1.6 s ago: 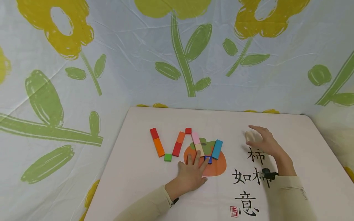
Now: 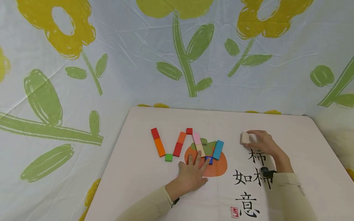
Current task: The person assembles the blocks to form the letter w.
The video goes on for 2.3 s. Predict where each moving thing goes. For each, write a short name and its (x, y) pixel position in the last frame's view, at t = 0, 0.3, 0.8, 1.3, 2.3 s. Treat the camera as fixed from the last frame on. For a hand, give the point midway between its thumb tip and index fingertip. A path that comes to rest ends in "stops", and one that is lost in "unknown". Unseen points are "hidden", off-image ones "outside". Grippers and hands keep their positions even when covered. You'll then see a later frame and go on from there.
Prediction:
plain wooden block: (245, 138) (237, 138) (226, 135) (223, 135) hidden
right hand: (248, 139) (241, 139) (230, 136) (226, 136) unknown

